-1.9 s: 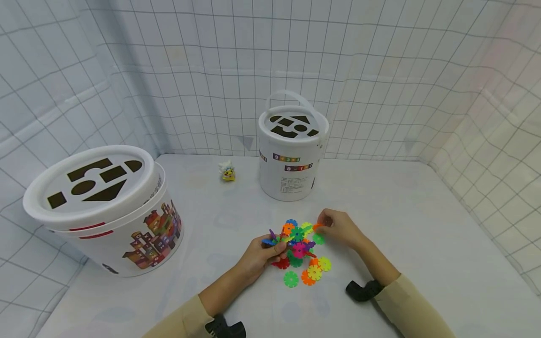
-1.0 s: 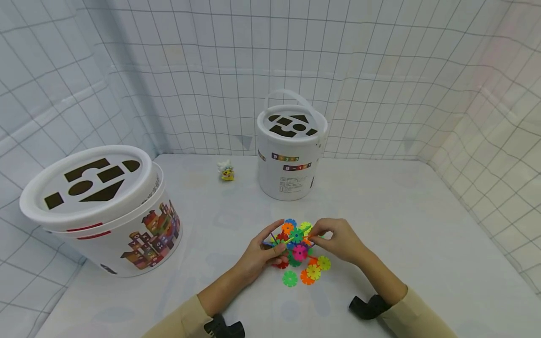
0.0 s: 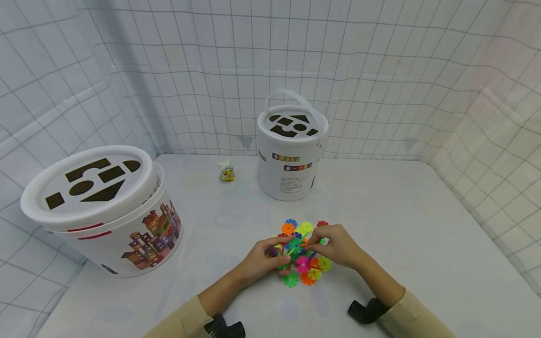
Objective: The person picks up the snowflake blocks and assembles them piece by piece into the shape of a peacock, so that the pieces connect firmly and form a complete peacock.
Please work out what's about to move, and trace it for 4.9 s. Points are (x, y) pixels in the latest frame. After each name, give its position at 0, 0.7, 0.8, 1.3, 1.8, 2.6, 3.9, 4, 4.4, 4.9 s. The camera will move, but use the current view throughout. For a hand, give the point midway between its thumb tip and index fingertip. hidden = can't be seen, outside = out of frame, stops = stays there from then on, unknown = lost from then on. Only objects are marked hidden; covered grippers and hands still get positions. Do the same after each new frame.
multicolored snowflake block assembly: (296, 255) (293, 248) (293, 248) (294, 250) (290, 245) (291, 248) (284, 252) (283, 252) (292, 248) (292, 247)
orange snowflake block: (304, 245) (310, 251) (310, 250) (311, 255) (301, 251) (301, 258) (289, 265) (289, 266) (303, 255) (307, 250)
green snowflake block: hidden (315, 239) (316, 238) (314, 232) (309, 236) (306, 242) (295, 251) (295, 252) (306, 241) (311, 242)
left hand: (285, 247) (280, 245) (279, 244) (278, 247) (274, 237) (275, 239) (279, 243) (280, 243) (279, 238) (273, 241)
right hand: (299, 250) (310, 236) (310, 237) (306, 232) (301, 236) (300, 242) (289, 253) (289, 254) (298, 241) (309, 248)

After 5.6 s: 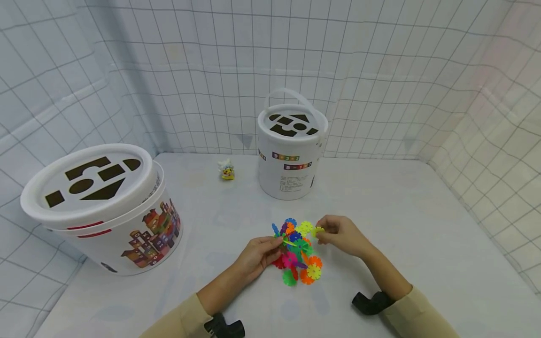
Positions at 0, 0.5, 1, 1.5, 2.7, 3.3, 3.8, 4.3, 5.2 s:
multicolored snowflake block assembly: (292, 250) (294, 255) (295, 257) (297, 254) (296, 254) (296, 255) (298, 262) (294, 246) (295, 247)
yellow snowflake block: (317, 231) (306, 234) (301, 240) (302, 236) (300, 234) (301, 236) (302, 244) (293, 228) (294, 231)
red snowflake block: (323, 224) (323, 224) (323, 224) (322, 226) (311, 227) (310, 231) (302, 242) (299, 219) (300, 223)
yellow snowflake block: (314, 271) (314, 271) (314, 271) (314, 271) (314, 271) (314, 271) (314, 271) (314, 271) (315, 235)
left hand: (274, 241) (276, 245) (276, 249) (277, 246) (279, 241) (280, 243) (283, 251) (276, 239) (280, 235)
right hand: (307, 234) (297, 233) (295, 238) (312, 219) (303, 229) (301, 232) (300, 238) (301, 234) (307, 236)

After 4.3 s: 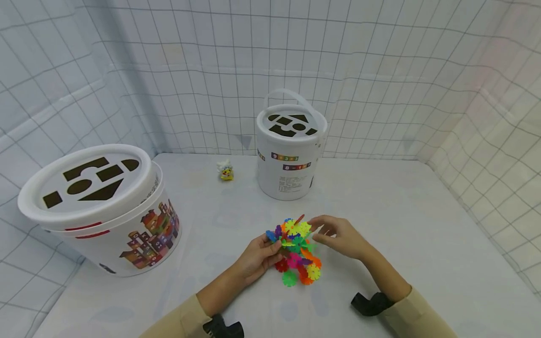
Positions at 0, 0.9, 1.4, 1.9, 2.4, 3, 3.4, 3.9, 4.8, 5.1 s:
multicolored snowflake block assembly: (293, 246) (294, 248) (296, 253) (295, 254) (297, 259) (296, 262) (296, 256) (292, 246) (290, 257) (286, 259)
yellow snowflake block: (292, 228) (293, 232) (296, 236) (295, 237) (297, 242) (295, 245) (296, 239) (289, 227) hidden hidden
red snowflake block: (298, 220) (298, 223) (302, 228) (303, 229) (305, 235) (304, 238) (304, 231) (296, 218) hidden hidden
yellow snowflake block: (314, 272) (314, 236) (308, 234) (308, 235) (306, 242) (305, 245) (306, 239) hidden hidden hidden
orange snowflake block: (315, 263) (315, 263) (315, 263) (315, 263) (315, 263) (315, 263) (315, 263) (314, 262) (309, 238) (305, 242)
left hand: (275, 240) (279, 236) (281, 239) (281, 239) (282, 244) (283, 248) (282, 241) (275, 236) (278, 243) (277, 243)
right hand: (300, 235) (306, 237) (304, 234) (302, 236) (301, 243) (299, 246) (300, 237) (306, 264) (302, 236) (296, 243)

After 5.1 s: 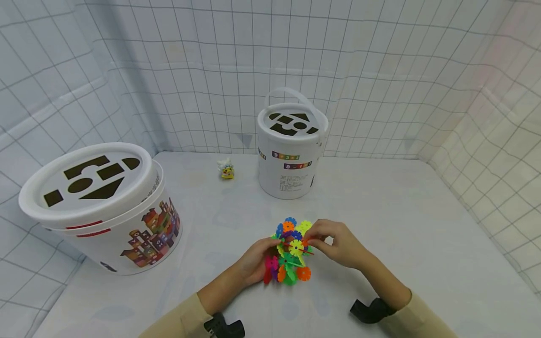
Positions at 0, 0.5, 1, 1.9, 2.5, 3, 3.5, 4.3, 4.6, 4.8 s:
multicolored snowflake block assembly: (287, 258) (284, 262) (284, 261) (287, 254) (293, 262) (295, 266) (295, 269) (293, 255) (294, 258) (298, 262)
orange snowflake block: (306, 241) (302, 249) (301, 249) (306, 236) (311, 238) (316, 252) hidden hidden hidden hidden
purple snowflake block: hidden hidden hidden (308, 244) (306, 230) (300, 240) (299, 243) (291, 230) (292, 234) (294, 239)
orange snowflake block: (303, 273) (303, 273) (303, 273) (303, 273) (303, 273) hidden hidden hidden (309, 234) (312, 235)
left hand: (278, 242) (282, 249) (282, 249) (276, 233) (283, 247) (284, 250) (286, 254) (276, 234) (279, 237) (282, 242)
right hand: (297, 242) (293, 253) (292, 254) (295, 247) (302, 230) (296, 236) (293, 240) (289, 270) (298, 252) (306, 233)

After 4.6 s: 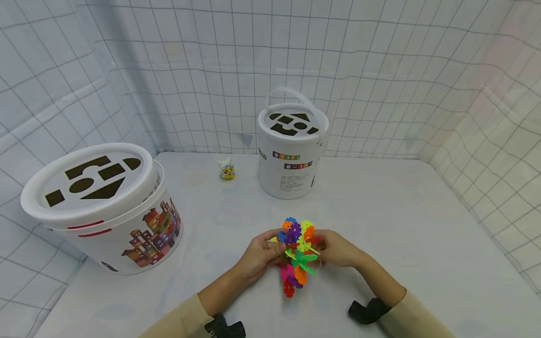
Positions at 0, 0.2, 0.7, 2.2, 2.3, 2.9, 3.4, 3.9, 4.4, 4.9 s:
multicolored snowflake block assembly: (295, 258) (299, 262) (300, 268) (302, 259) (302, 258) (301, 256) (300, 258) (301, 262) (301, 257) (300, 256)
orange snowflake block: hidden hidden (318, 250) (316, 235) (315, 234) (313, 233) (315, 236) (315, 240) (315, 235) (314, 234)
purple snowflake block: (292, 234) (295, 239) (299, 244) (296, 236) stops
orange snowflake block: (309, 234) (313, 235) (312, 230) (300, 223) (299, 222) (297, 220) (299, 222) (300, 226) (298, 221) (299, 220)
right hand: (298, 252) (306, 233) (303, 230) (299, 222) (298, 224) (303, 221) (302, 223) (298, 228) (301, 224) (304, 245)

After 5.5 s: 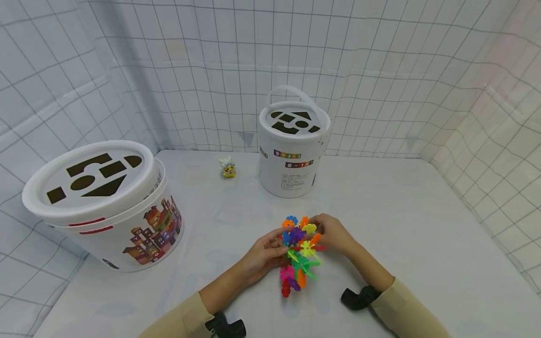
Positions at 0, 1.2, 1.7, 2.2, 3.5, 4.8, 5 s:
multicolored snowflake block assembly: (298, 256) (286, 260) (284, 269) (284, 277) stops
green snowflake block: hidden (300, 228) (301, 231) (299, 241) (299, 240) (299, 242) (297, 244)
left hand: (283, 238) (279, 240) (284, 249) (285, 255) (292, 251) (293, 255) (293, 257)
right hand: (298, 232) (298, 226) (295, 232) (292, 238) (290, 236) (291, 239) (291, 241)

